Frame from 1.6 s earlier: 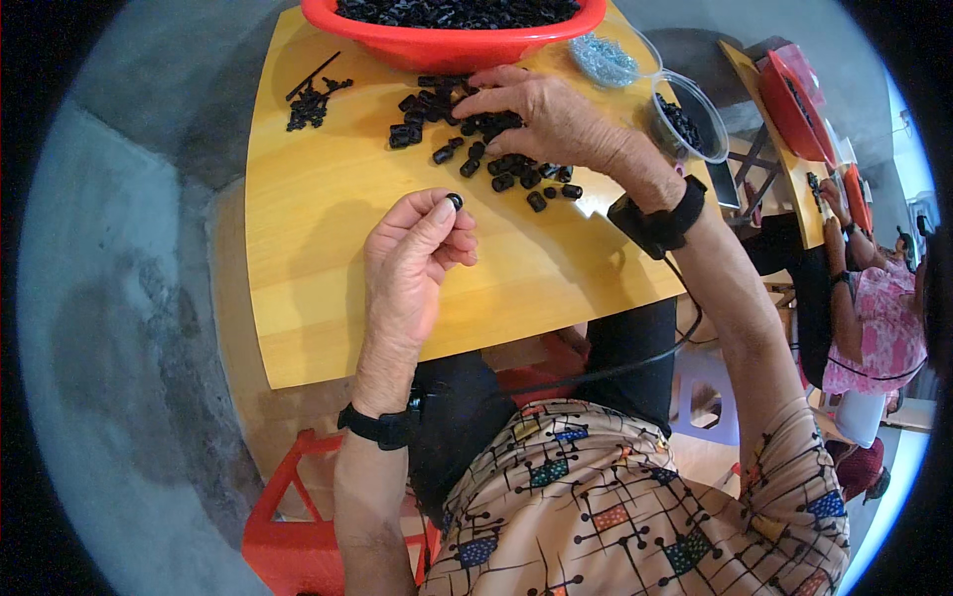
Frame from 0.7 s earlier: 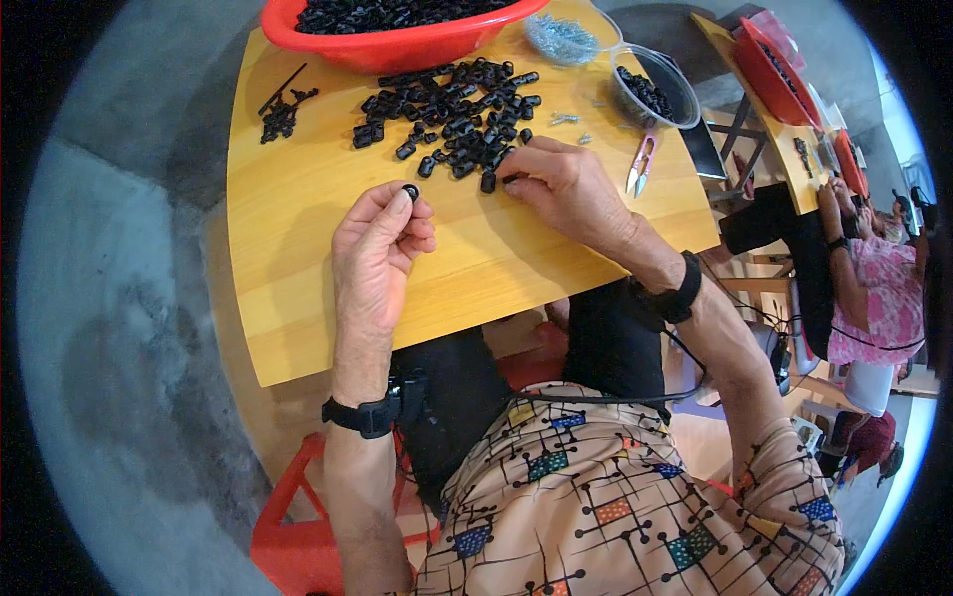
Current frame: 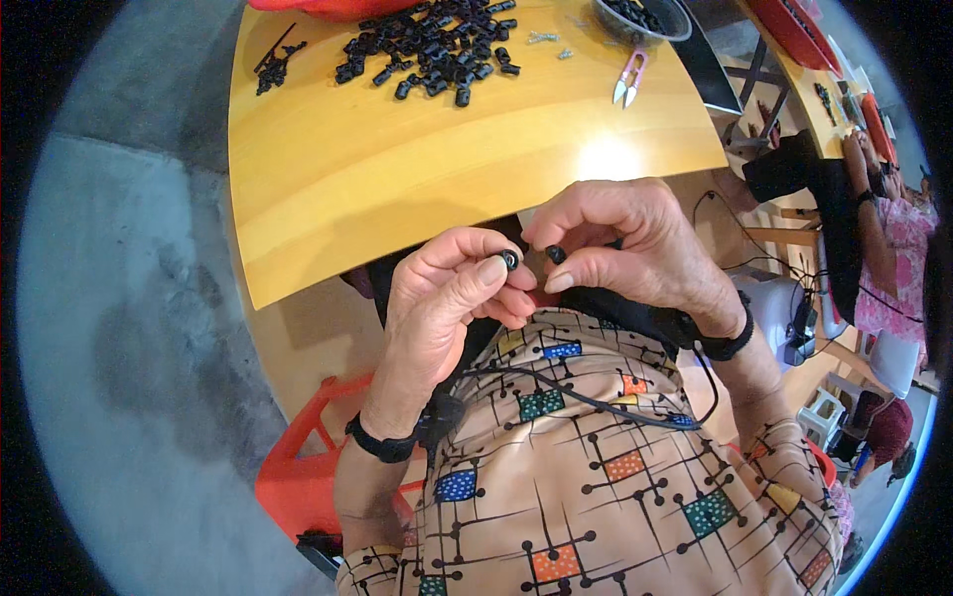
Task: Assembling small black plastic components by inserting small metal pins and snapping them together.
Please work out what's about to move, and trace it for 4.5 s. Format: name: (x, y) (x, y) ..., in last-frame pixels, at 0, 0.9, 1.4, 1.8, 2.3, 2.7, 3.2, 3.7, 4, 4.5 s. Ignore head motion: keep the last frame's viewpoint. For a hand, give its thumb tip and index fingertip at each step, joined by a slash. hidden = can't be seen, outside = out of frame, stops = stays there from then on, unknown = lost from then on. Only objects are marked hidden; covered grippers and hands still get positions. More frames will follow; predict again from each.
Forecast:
black plastic barrel: (508, 259) (560, 314) (560, 341) (562, 382) (558, 412) (581, 403) (575, 403) (569, 404) hidden hidden
small black plastic plunger: (555, 255) (583, 310) (593, 343) (588, 386) (571, 413) (591, 404) (582, 404) (574, 404) hidden hidden
left hand: (492, 262)/(510, 248) (553, 324)/(560, 300) (563, 348)/(557, 325) (566, 388)/(566, 378) (559, 417)/(563, 411) (573, 401)/(574, 401) (578, 419)/(580, 418) (563, 404)/(565, 405) (559, 383)/(557, 393) (430, 151)/(427, 140)
right hand: (555, 272)/(551, 248) (583, 316)/(577, 308) (595, 353)/(596, 336) (592, 391)/(594, 377) (582, 433)/(591, 406) (601, 415)/(596, 391) (602, 442)/(611, 408) (593, 428)/(602, 391) (578, 412)/(590, 372) (673, 56)/(673, 48)

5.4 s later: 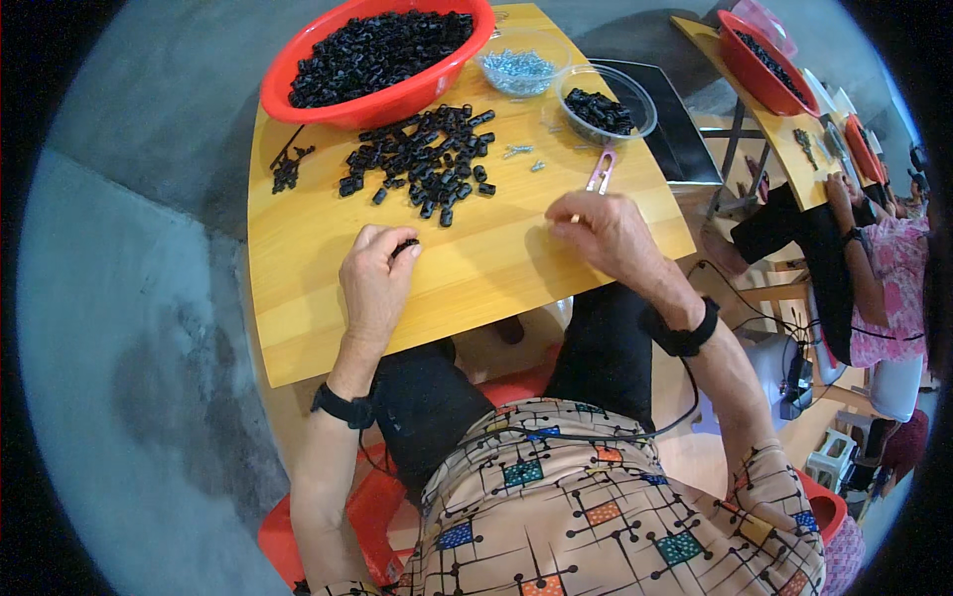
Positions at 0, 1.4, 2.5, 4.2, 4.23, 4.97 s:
small metal spring: (538, 167) hidden (524, 171) (510, 186) (510, 185) (525, 177)
right hand: (561, 228)/(560, 217) (538, 168)/(544, 164) (547, 166)/(541, 161) (521, 179)/(527, 177) (522, 180)/(528, 178) (561, 170)/(559, 151)

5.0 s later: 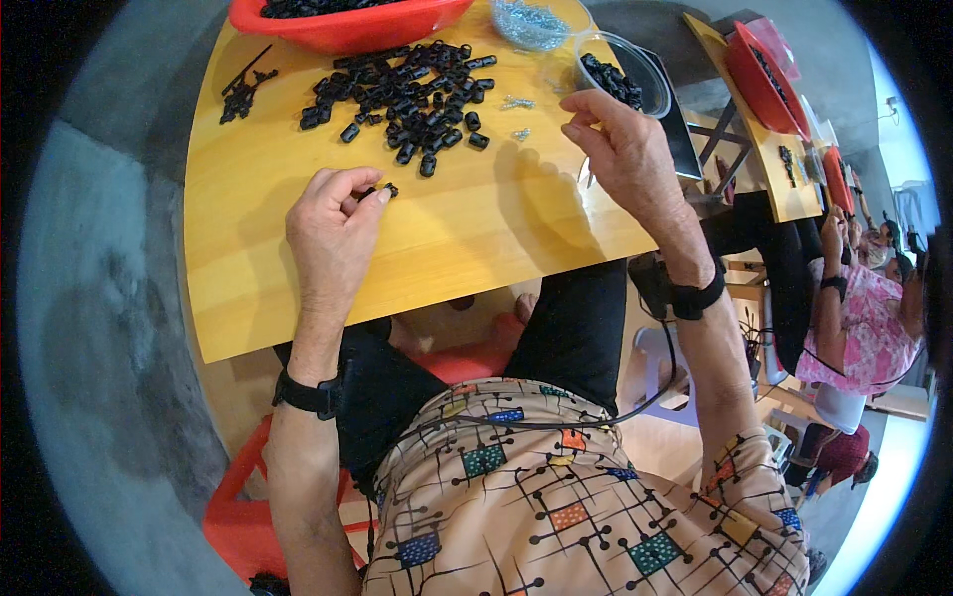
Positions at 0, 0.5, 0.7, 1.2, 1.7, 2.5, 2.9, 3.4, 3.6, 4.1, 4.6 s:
black plastic barrel: (365, 194) (368, 190) (367, 190) (368, 191) (371, 192) (418, 281) (494, 362) (488, 383) (485, 385) (479, 378) hidden
small metal spring: (521, 134) (521, 134) (524, 134) (537, 146) (528, 193) (505, 306) (522, 381) (513, 394) (507, 394) hidden hidden
left hand: (380, 196)/(375, 177) (379, 194)/(374, 176) (381, 195)/(374, 177) (379, 196)/(376, 175) (381, 203)/(376, 177) (416, 283)/(409, 259) (499, 376)/(490, 347) (499, 392)/(490, 370) (494, 395)/(487, 371) (483, 390)/(473, 368) (462, 378)/(462, 357)
right hand: (569, 134)/(571, 113) (545, 125)/(538, 116) (537, 127)/(534, 123) (548, 139)/(545, 130) (539, 149)/(551, 146) (515, 299)/(519, 295) (527, 375)/(529, 368) (515, 391)/(523, 378) (506, 394)/(515, 377) (495, 390)/(503, 388) (466, 366)/(472, 349)

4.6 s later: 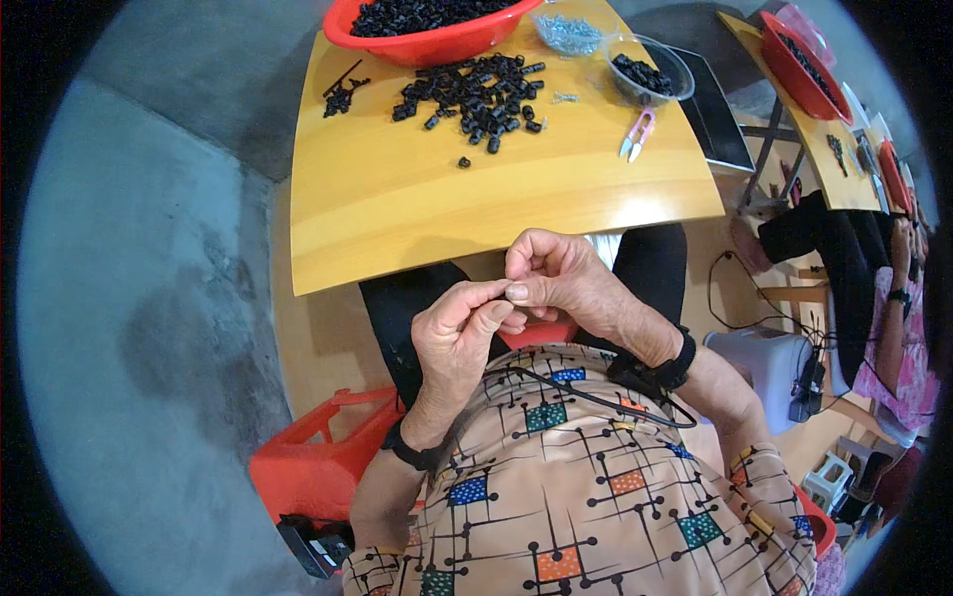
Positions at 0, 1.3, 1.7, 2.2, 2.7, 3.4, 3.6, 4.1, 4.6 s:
black plastic barrel: hidden (499, 263) (539, 284) (548, 335) (559, 399) (555, 410) (557, 418) (568, 417) (574, 424)
small black plastic plunger: (465, 162) hidden (556, 277) (563, 333) (563, 367) (562, 410) (562, 421) (570, 423) (579, 425)
left hand: (509, 305)/(511, 290) (496, 267)/(507, 254) (535, 288)/(541, 279) (547, 339)/(551, 338) (557, 407)/(553, 401) (555, 416)/(549, 413) (555, 423)/(553, 415) (568, 423)/(566, 419) (571, 432)/(568, 420)
right hand: (511, 289)/(518, 280) (534, 220)/(525, 213) (561, 287)/(554, 268) (567, 343)/(568, 330) (570, 411)/(576, 392) (569, 430)/(572, 408) (570, 426)/(573, 414) (581, 431)/(583, 418) (589, 436)/(589, 417)

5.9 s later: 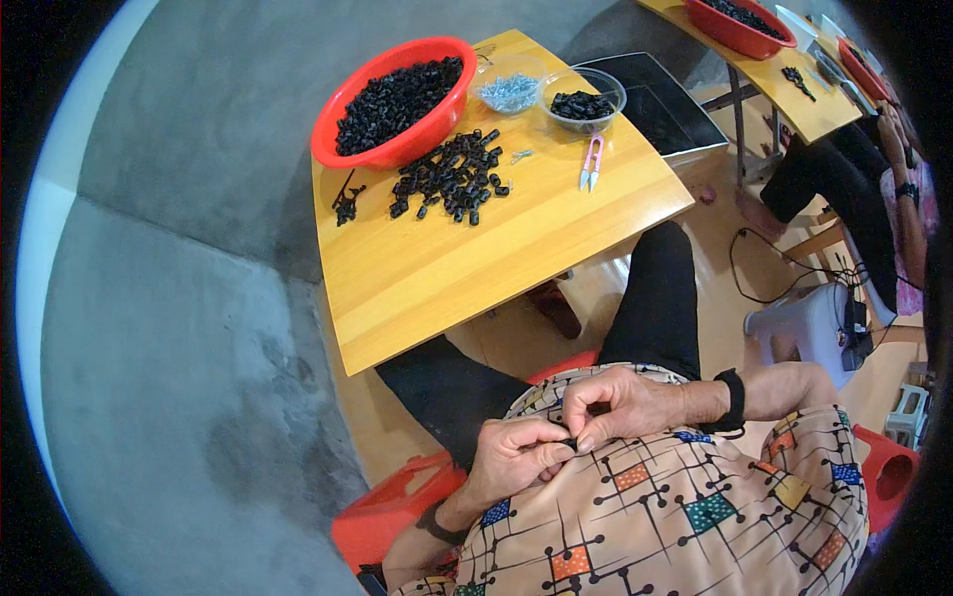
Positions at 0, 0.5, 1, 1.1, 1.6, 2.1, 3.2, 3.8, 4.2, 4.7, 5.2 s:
black plastic barrel: (569, 443) (572, 408) (586, 437) (587, 443) (578, 417) (584, 420) (571, 387) (576, 369) (568, 308) hidden hidden
small black plastic plunger: (575, 444) (583, 441) (591, 437) (592, 443) (586, 417) (589, 419) hidden hidden hidden hidden hidden
left hand: (574, 452)/(571, 443) (572, 417)/(572, 412) (589, 446)/(582, 435) (590, 456)/(583, 441) (579, 425)/(585, 416) (581, 424)/(588, 420) (566, 393)/(575, 399) (573, 367)/(573, 376) (557, 308)/(566, 317) (463, 229)/(465, 221) (484, 229)/(475, 217)
right hand: (579, 451)/(579, 437) (576, 411)/(580, 398) (594, 442)/(600, 426) (597, 452)/(602, 436) (593, 421)/(589, 408) (595, 423)/(590, 414) (571, 392)/(573, 375) (579, 367)/(577, 358) (577, 308)/(575, 301) (606, 96)/(599, 92) (521, 184)/(512, 171)

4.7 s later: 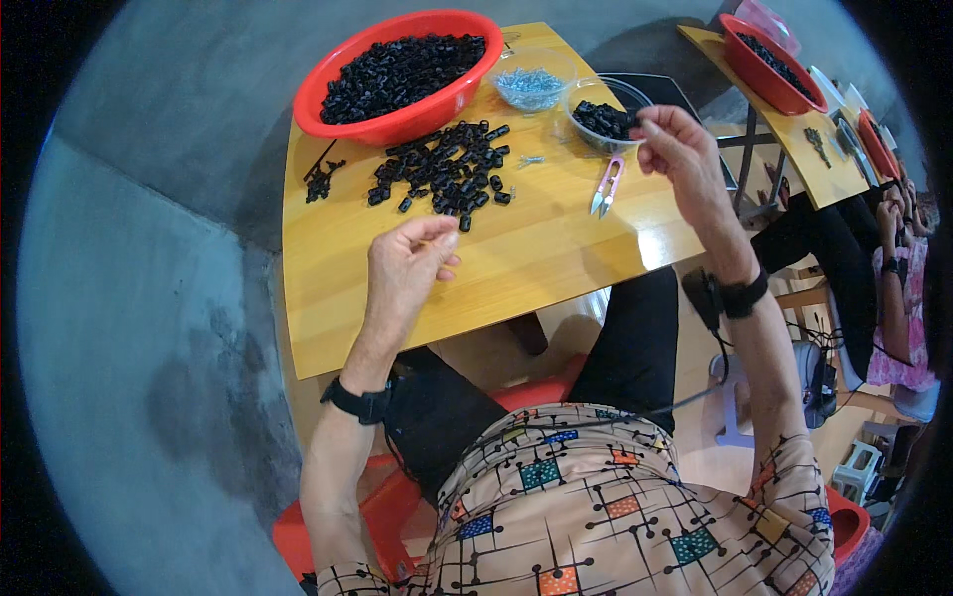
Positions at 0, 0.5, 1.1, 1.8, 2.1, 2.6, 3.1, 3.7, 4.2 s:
black plastic barrel: (465, 222) (466, 227) (465, 234) (492, 248) (492, 251) (488, 254) (489, 250) stops
small metal spring: (514, 192) (514, 192) (509, 216) (504, 245) (500, 247) (493, 250) hidden hidden hidden
left hand: (453, 236)/(456, 227) (472, 237)/(465, 221) (471, 243)/(461, 230) (493, 259)/(486, 244) (495, 262)/(492, 248) (493, 263)/(488, 251) (491, 259)/(489, 248) stops
right hand: (647, 121)/(638, 114) (525, 194)/(517, 178) (545, 245)/(553, 237) (515, 250)/(514, 244) (510, 253)/(509, 245) (500, 254)/(500, 245) (502, 251)/(505, 253) (490, 251)/(499, 248) (514, 203)/(507, 190)

